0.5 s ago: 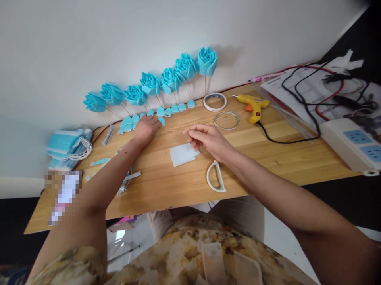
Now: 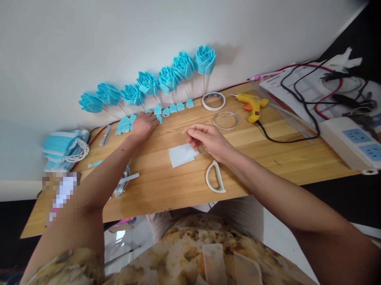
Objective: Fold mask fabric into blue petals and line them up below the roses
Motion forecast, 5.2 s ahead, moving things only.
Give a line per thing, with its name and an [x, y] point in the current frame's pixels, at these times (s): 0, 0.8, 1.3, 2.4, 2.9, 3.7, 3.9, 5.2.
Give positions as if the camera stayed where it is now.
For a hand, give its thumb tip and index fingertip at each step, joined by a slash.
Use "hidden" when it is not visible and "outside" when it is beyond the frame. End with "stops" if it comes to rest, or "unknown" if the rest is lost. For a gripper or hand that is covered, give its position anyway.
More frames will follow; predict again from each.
blue folded fabric petal: [160, 119] [160, 119] [160, 119] [160, 126] [166, 152] [167, 144] [164, 143] [157, 120]
blue folded fabric petal: hidden [150, 117] hidden [156, 114] [156, 129] [163, 131] [158, 130] [156, 112]
left hand: [158, 123]/[156, 127] [154, 118]/[156, 115] [155, 117]/[157, 117] [155, 116]/[154, 116] [154, 128]/[152, 129] [163, 133]/[162, 125] [164, 136]/[162, 125] [143, 204]/[146, 201]
right hand: [186, 131]/[182, 135] [185, 132]/[183, 136] [183, 126]/[183, 129] [165, 128]/[167, 130] [173, 158]/[164, 128] [175, 148]/[163, 119] [171, 143]/[161, 118] [161, 114]/[161, 118]

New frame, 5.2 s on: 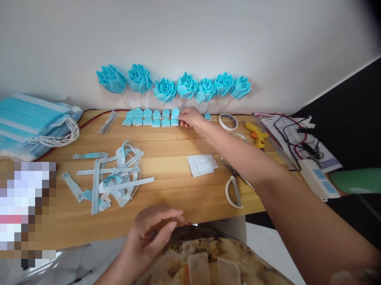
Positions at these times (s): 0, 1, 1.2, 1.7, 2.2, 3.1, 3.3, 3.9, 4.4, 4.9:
white-handled scissors: [236, 180] [236, 180] [235, 180] [254, 182] [274, 182] [274, 182] [274, 182] [270, 187] [237, 179] [238, 180]
white and blue mask fabric piece: [203, 164] [203, 164] [203, 164] [203, 164] [202, 162] [196, 144] [198, 147] [195, 144] [192, 143] [201, 147]
left hand: [174, 219]/[185, 215] [173, 217]/[176, 231] [174, 216]/[179, 226] [186, 216]/[186, 221] [196, 171]/[195, 171] [205, 146]/[202, 135] [208, 150]/[198, 130] [199, 144]/[201, 136] [195, 141]/[202, 139] [204, 145]/[211, 144]
right hand: [178, 118]/[179, 121] [239, 186]/[242, 173] [238, 188]/[241, 173] [256, 191]/[258, 177] [217, 165]/[209, 164] [220, 140]/[211, 133] [207, 142]/[205, 146] [264, 166]/[256, 163] [236, 185]/[231, 176] [223, 157]/[215, 145]

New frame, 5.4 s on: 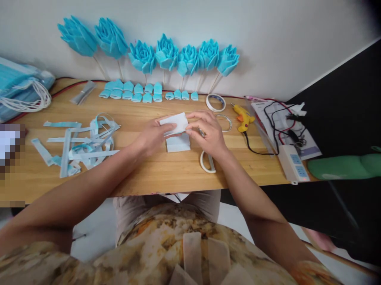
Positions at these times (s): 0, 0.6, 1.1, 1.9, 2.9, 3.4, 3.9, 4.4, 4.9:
white and blue mask fabric piece: [174, 123] [176, 127] [178, 127] [182, 128] [185, 123] [188, 125] [180, 118] [182, 121] [182, 121]
left hand: [180, 125]/[182, 119] [183, 128]/[185, 117] [187, 133]/[184, 113] [186, 132]/[184, 115] [185, 127]/[180, 131] [187, 126]/[181, 132] [182, 121]/[176, 129] [183, 125]/[176, 135] [186, 128]/[181, 136]
right hand: [187, 129]/[185, 130] [188, 130]/[187, 132] [190, 129]/[189, 132] [188, 130]/[190, 130] [188, 131]/[186, 118] [185, 134]/[183, 119] [192, 134]/[183, 120] [186, 132]/[184, 133] [190, 128]/[191, 127]

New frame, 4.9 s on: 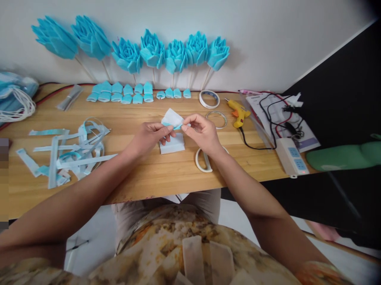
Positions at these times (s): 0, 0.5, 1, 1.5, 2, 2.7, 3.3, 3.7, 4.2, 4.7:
white and blue mask fabric piece: [173, 120] [171, 122] [177, 122] [176, 121] [179, 135] [181, 134] [179, 136] [178, 134] [179, 131] [180, 125]
left hand: [177, 127]/[174, 136] [180, 130]/[171, 137] [178, 128]/[170, 134] [177, 126]/[171, 133] [179, 135]/[173, 140] [181, 138]/[172, 144] [181, 133]/[173, 138] [178, 128]/[171, 137] stops
right hand: [182, 127]/[183, 126] [179, 128]/[177, 112] [177, 132]/[173, 115] [176, 131]/[176, 115] [179, 129]/[180, 127] [175, 133]/[176, 130] [184, 128]/[177, 131] [186, 126]/[176, 125] [178, 129]/[184, 135] [179, 129]/[187, 134]

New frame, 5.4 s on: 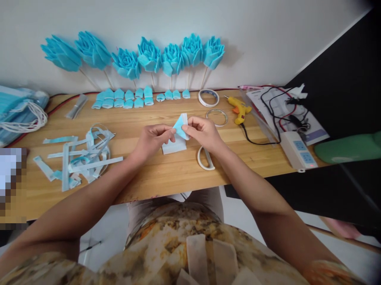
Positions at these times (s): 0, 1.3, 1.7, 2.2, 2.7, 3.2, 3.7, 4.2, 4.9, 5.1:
white and blue mask fabric piece: [182, 126] [182, 124] [180, 125] [177, 127] [173, 122] [175, 124] [175, 125] [178, 131] [177, 136] [177, 136]
left hand: [178, 131]/[174, 140] [179, 131]/[174, 132] [177, 127]/[171, 135] [181, 131]/[173, 141] [176, 127]/[169, 138] [179, 131]/[171, 140] [180, 131]/[173, 141] [183, 138]/[173, 146] stops
right hand: [177, 127]/[189, 132] [180, 124]/[189, 130] [179, 127]/[187, 132] [181, 124]/[182, 130] [179, 132]/[178, 132] [178, 130]/[181, 130] [179, 131]/[174, 117] [176, 132]/[180, 134] [179, 132]/[177, 134] [181, 130]/[175, 133]

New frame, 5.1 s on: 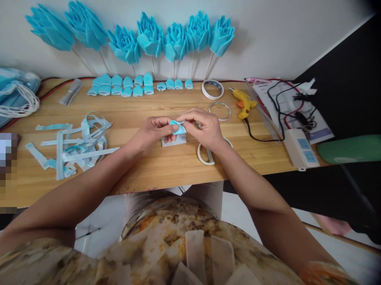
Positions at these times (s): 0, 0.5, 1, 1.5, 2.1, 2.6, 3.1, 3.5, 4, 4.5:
white and blue mask fabric piece: [177, 127] [177, 124] [175, 123] [178, 123] [175, 121] [174, 119] [174, 120] stops
left hand: [185, 128]/[175, 135] [183, 124]/[173, 132] [183, 125]/[173, 133] [184, 124]/[175, 129] [181, 122]/[174, 127] [180, 119]/[172, 125] [180, 121]/[172, 127] [179, 127]/[172, 131] [181, 127]/[173, 130] [179, 124]/[172, 128]
right hand: [182, 122]/[175, 124] [184, 121]/[173, 124] [179, 121]/[175, 121] [180, 122]/[176, 110] [180, 118]/[178, 112] [179, 122]/[183, 124] [178, 122]/[182, 127] [179, 121]/[182, 125] [179, 121]/[182, 126] [182, 114]/[184, 123]

